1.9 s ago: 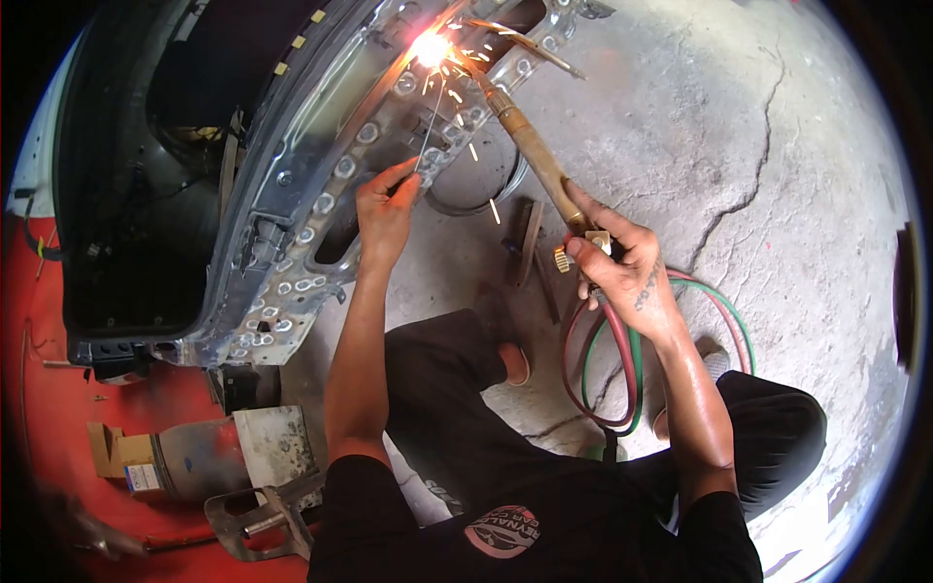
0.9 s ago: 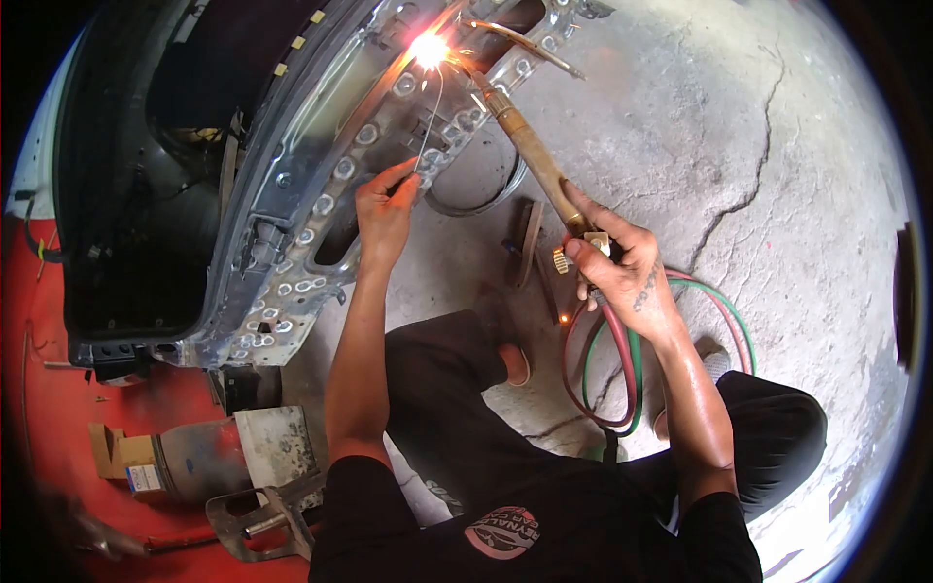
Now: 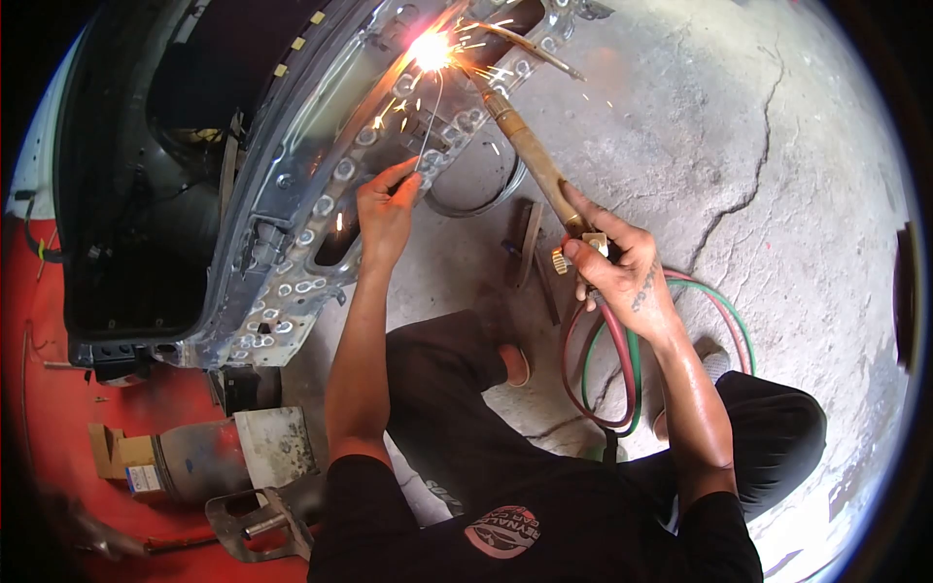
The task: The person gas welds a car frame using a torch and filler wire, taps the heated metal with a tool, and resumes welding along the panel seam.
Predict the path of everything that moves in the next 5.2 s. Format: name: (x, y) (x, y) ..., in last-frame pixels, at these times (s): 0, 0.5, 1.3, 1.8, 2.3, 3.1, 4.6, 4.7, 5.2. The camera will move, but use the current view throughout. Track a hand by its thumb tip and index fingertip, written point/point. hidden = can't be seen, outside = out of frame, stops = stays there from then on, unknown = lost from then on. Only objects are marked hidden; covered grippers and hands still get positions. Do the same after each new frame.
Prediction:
brass gas welding torch: (535, 159) (537, 157) (537, 158) (537, 158) (537, 158) (572, 160) (761, 216) (766, 217) (780, 227)
thin looped filler wire: (426, 141) (426, 140) (426, 139) (425, 139) (425, 139) (441, 146) (611, 257) stops
wooden-handled wire brush: (529, 243) (529, 243) (529, 243) (529, 243) (529, 243) (529, 243) (530, 217) (526, 185) (442, 99)
left hand: (416, 178)/(419, 161) (417, 175)/(420, 158) (416, 176)/(418, 159) (416, 175)/(418, 159) (416, 175)/(418, 158) (431, 186)/(435, 171) (528, 248)/(517, 243) (516, 224)/(502, 220) (427, 150)/(412, 160)
right hand: (569, 247)/(564, 195) (568, 244)/(566, 193) (568, 246)/(566, 195) (568, 245)/(565, 195) (568, 247)/(566, 195) (585, 260)/(593, 198) (781, 298)/(779, 256) (787, 312)/(780, 258) (799, 326)/(787, 257)

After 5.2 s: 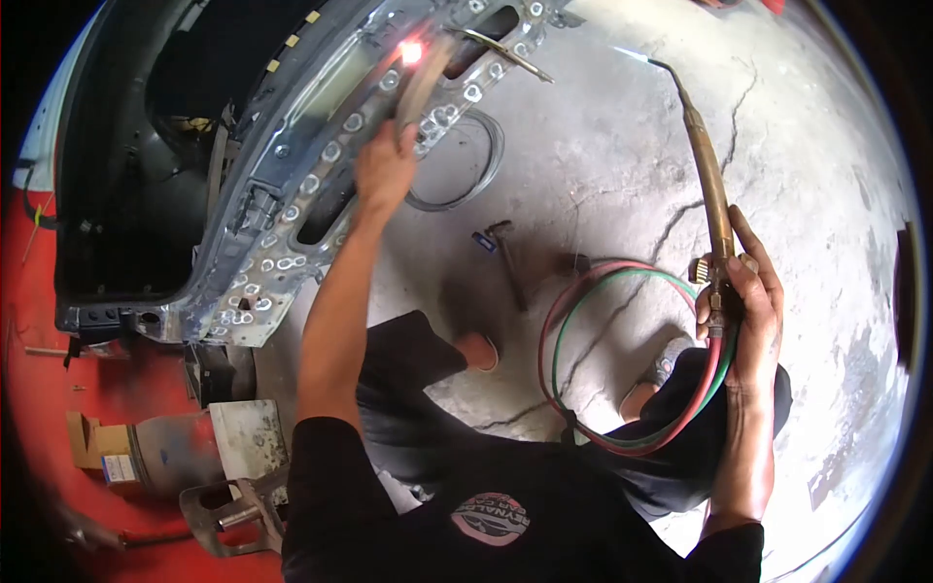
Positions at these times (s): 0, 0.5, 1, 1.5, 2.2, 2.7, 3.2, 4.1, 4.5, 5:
brass gas welding torch: (711, 182) (722, 185) (702, 178) (704, 173) (728, 192) (713, 186) (700, 175) (655, 144) (580, 95) (562, 92)
thin looped filler wire: (574, 245) (574, 245) (574, 245) (574, 245) (574, 245) (574, 245) (566, 258) (457, 119) (432, 117) (438, 93)
wooden-handled wire brush: (420, 87) (388, 121) (414, 89) (435, 81) (484, 175) (524, 249) stops
left hand: (405, 135)/(392, 145) (388, 159)/(375, 163) (398, 135)/(382, 136) (421, 121)/(403, 131) (471, 201)/(462, 212) (536, 275)/(539, 251) (559, 274)/(564, 254) (464, 127)/(463, 101) (444, 115)/(443, 108) (428, 106)/(426, 102)
right hand: (736, 263)/(725, 213) (745, 264)/(736, 213) (724, 255)/(717, 205) (732, 255)/(720, 203) (747, 258)/(737, 211) (734, 236)/(733, 215) (724, 249)/(723, 216) (663, 196)/(669, 151) (577, 154)/(591, 121) (573, 160)/(573, 123)

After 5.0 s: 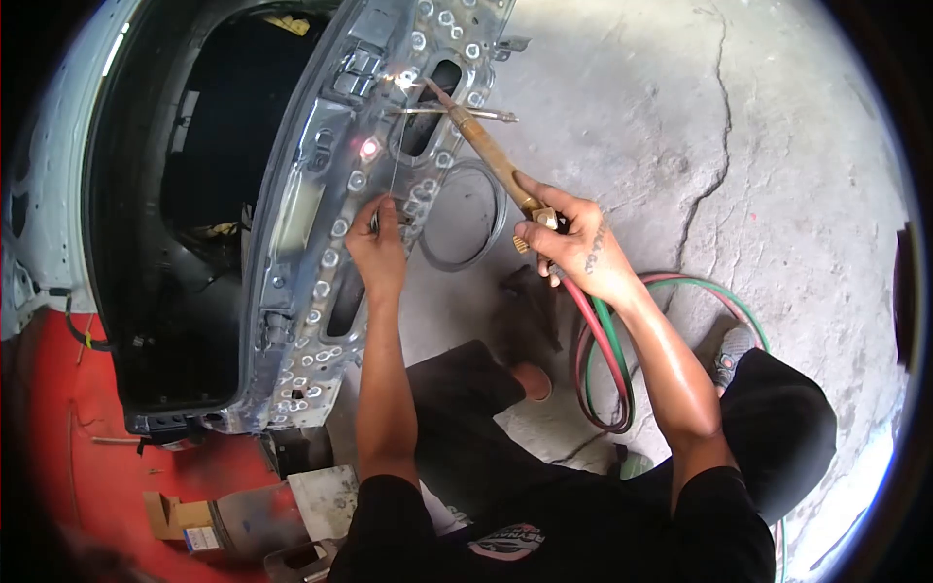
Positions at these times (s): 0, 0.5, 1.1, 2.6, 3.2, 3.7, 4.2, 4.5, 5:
brass gas welding torch: (493, 157) (494, 155) (497, 146) (494, 147) (494, 142) (498, 138) (497, 141) stops
thin looped filler wire: (392, 189) (393, 188) (399, 179) (402, 182) (428, 222) (440, 215) stops
left hand: (390, 203)/(389, 197) (392, 200)/(393, 194) (395, 191)/(396, 186) (398, 192)/(400, 186) (403, 197)/(407, 194) (409, 188)/(411, 188) stops
right hand: (521, 230)/(519, 182) (521, 237)/(515, 177) (524, 228)/(516, 171) stops

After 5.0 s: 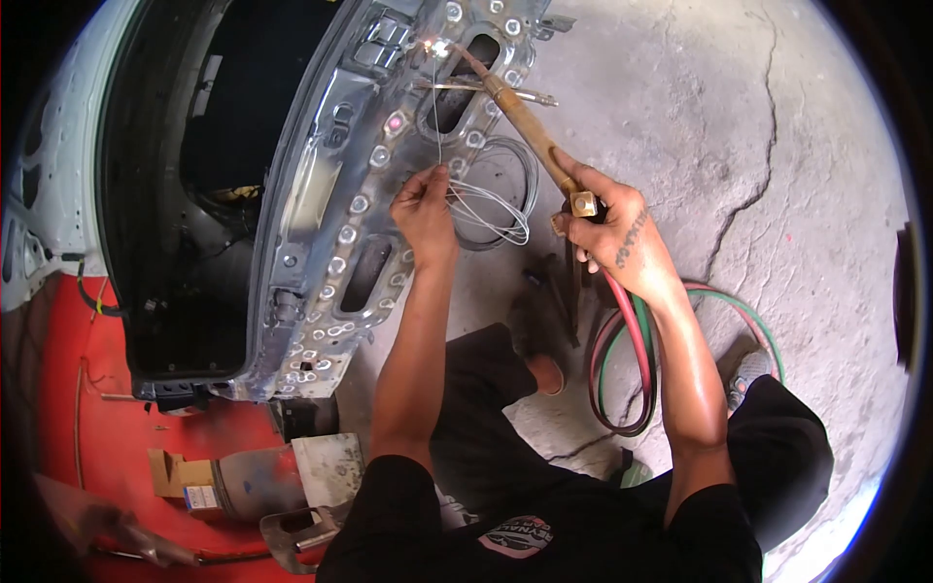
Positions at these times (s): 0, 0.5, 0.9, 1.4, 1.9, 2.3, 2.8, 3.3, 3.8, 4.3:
right hand: (564, 226)/(556, 158) (563, 226)/(555, 158) (563, 226)/(557, 158) (562, 222)/(557, 155) (563, 220)/(556, 155) (563, 212)/(560, 158) (565, 205)/(562, 161) stops

